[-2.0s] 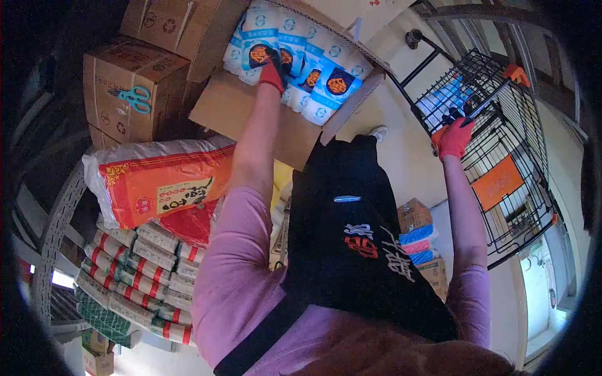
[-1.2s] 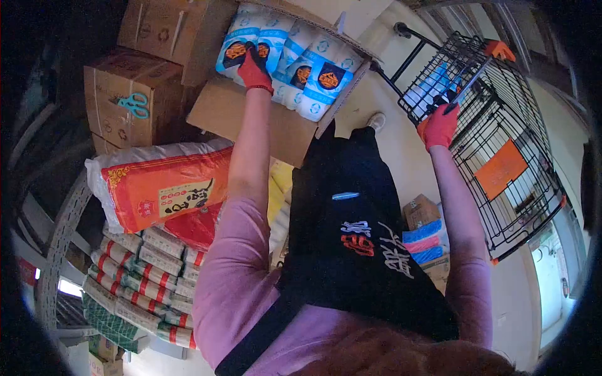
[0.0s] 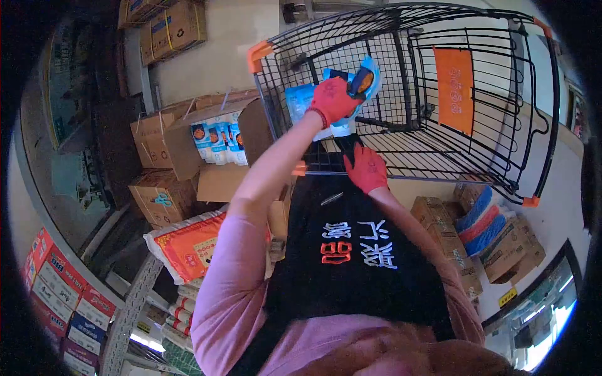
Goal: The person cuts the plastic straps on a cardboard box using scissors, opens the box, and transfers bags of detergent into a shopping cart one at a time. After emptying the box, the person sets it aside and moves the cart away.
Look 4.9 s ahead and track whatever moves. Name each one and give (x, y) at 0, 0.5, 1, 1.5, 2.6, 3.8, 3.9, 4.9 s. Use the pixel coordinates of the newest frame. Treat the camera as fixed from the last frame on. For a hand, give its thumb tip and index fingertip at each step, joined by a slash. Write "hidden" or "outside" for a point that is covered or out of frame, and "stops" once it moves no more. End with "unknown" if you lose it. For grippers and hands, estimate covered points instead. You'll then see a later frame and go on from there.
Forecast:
blue and white detergent bags: (352, 86) (294, 67) stops
blue and white detergent bags: (246, 141) (246, 141) (246, 141) (253, 140) (255, 131) (281, 112) (336, 96) (373, 69)
left hand: (361, 103)/(347, 92) (257, 94)/(246, 84) (238, 152)/(219, 150) (241, 136)/(227, 137) (246, 134)/(236, 134) (270, 140)/(254, 125) (327, 107)/(307, 93) (214, 144)/(209, 143)
right hand: (347, 158)/(359, 146) (344, 162)/(355, 149) (349, 161)/(354, 150) (347, 154)/(355, 145) (334, 152)/(342, 143) (341, 160)/(351, 154) (340, 159)/(350, 156) (313, 151)/(324, 129)

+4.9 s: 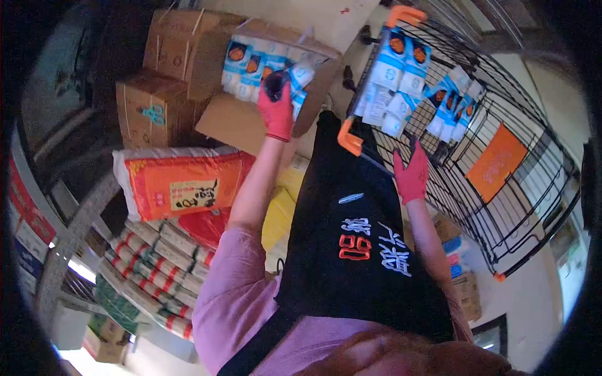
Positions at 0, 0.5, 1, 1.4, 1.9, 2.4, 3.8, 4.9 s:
blue and white detergent bags: hidden (292, 87) (292, 87) (279, 81) (295, 85) (312, 90) (255, 98) (440, 76)
left hand: (288, 81)/(278, 75) (280, 84)/(255, 69) (251, 66)/(229, 62) (258, 79)/(235, 62) (272, 86)/(260, 67) (306, 95)/(287, 69) (262, 110)/(245, 99) (288, 80)/(272, 73)
right hand: (395, 154)/(415, 140) (339, 81)/(374, 69) (338, 78)/(372, 67) (343, 79)/(372, 64) (345, 81)/(376, 67) (344, 81)/(377, 68) (358, 116)/(382, 88) (404, 87)/(426, 80)

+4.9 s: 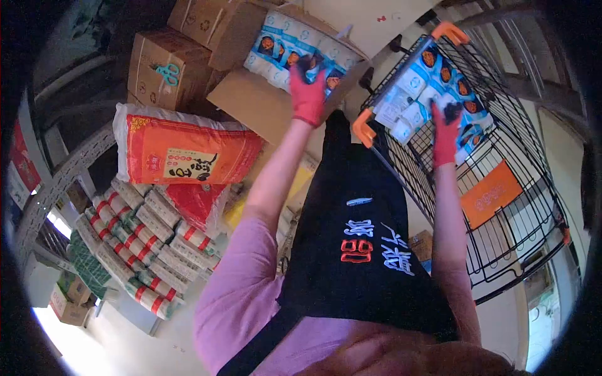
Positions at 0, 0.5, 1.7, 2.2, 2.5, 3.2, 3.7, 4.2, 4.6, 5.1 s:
blue and white detergent bags: (271, 49) (271, 49) (271, 52) (272, 52) (272, 46) (391, 104) (451, 155) (441, 132) stops
blue and white detergent bags: hidden hidden hidden hidden hidden hidden hidden (276, 45) (276, 42) (308, 74)
left hand: (324, 69)/(308, 58) (267, 57)/(272, 61) (270, 44)/(280, 45) (272, 41)/(273, 43) (261, 40)/(256, 39) (416, 126)/(395, 86) (473, 150)/(479, 137) (265, 44)/(261, 46) (271, 33)/(274, 37) (303, 75)/(273, 59)
right hand: (431, 106)/(451, 104) (363, 93)/(387, 85) (364, 96)/(385, 82) (364, 96)/(384, 84) (364, 93)/(392, 84) (424, 199)/(444, 187) (437, 202)/(453, 195) (379, 86)/(427, 75) (374, 50)/(413, 51) (374, 51)/(412, 50)

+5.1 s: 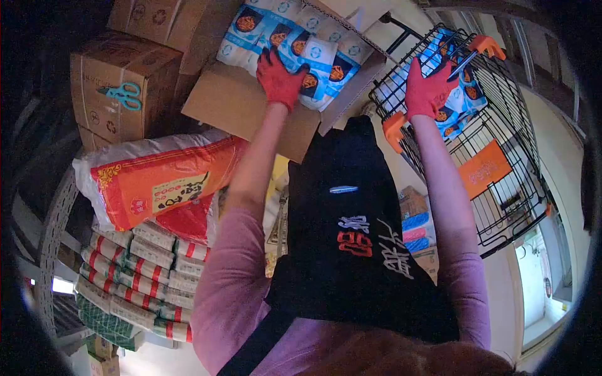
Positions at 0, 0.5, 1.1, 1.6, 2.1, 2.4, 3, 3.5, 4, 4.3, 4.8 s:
blue and white detergent bags: (312, 68) (324, 72) (331, 78) (330, 82) (320, 81) (281, 78) (479, 163) (453, 126) (453, 126) hidden hidden
left hand: (309, 71)/(266, 51) (335, 75)/(299, 43) (341, 84)/(317, 52) (347, 90)/(324, 59) (340, 88)/(324, 60) (308, 105)/(283, 73) (487, 197)/(491, 166) (479, 162)/(489, 148) (267, 88)/(243, 77) (246, 57)/(225, 43) (254, 48)/(236, 33)
right hand: (413, 59)/(451, 63) (412, 59)/(450, 61) (412, 60)/(448, 61) (411, 59)/(446, 57) (413, 62)/(446, 61) (421, 61)/(450, 60) (462, 213)/(474, 210) (459, 211)/(470, 207) (405, 58)/(456, 69) (407, 58)/(448, 63) (409, 60)/(447, 63)

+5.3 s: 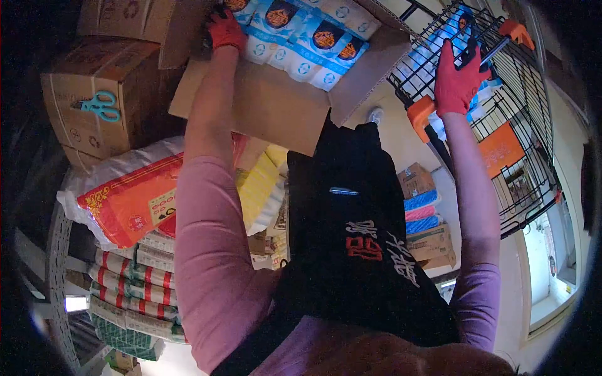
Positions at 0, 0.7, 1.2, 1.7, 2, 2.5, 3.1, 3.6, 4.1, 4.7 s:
blue and white detergent bags: (277, 23) (277, 23) (292, 28) (313, 56) (340, 49) (343, 52) (339, 47) (316, 43) (329, 63) (491, 127)
left hand: (244, 31)/(223, 8) (289, 31)/(240, 14) (303, 33)/(282, 23) (319, 56)/(311, 41) (343, 56)/(295, 19) (349, 60)/(317, 26) (340, 43)/(313, 32) (313, 43)/(298, 36) (340, 111)/(287, 53) (502, 112)/(496, 89)
right hand: (443, 44)/(477, 48) (444, 43)/(476, 45) (444, 45)/(475, 46) (444, 46)/(472, 45) (444, 46)/(471, 45) (442, 45)/(470, 44) (443, 44)/(466, 42) (445, 46)/(469, 43) (464, 60)/(481, 52) (502, 164)/(506, 157)

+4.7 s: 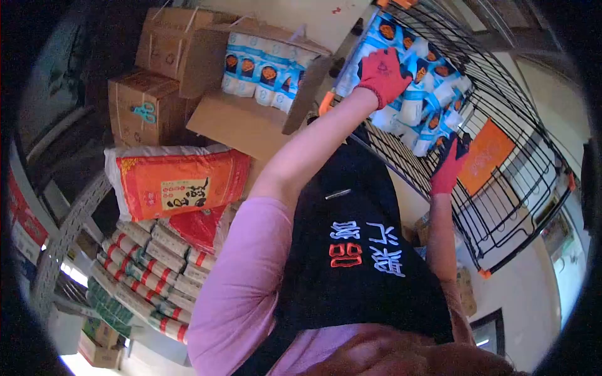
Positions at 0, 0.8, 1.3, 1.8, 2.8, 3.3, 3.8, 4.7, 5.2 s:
blue and white detergent bags: (400, 94) hidden hidden hidden (385, 68) hidden hidden hidden hidden
blue and white detergent bags: (245, 70) (245, 70) (244, 69) (247, 68) (221, 92) (409, 120) (390, 71) hidden hidden
left hand: (408, 76)/(391, 58) (231, 77)/(245, 76) (235, 66)/(252, 59) (261, 72)/(252, 60) (219, 95)/(213, 97) (398, 163)/(403, 138) (393, 75)/(379, 40) (274, 68)/(264, 42) (289, 55)/(282, 33)
right hand: (453, 140)/(464, 135) (326, 32)/(377, 29) unknown

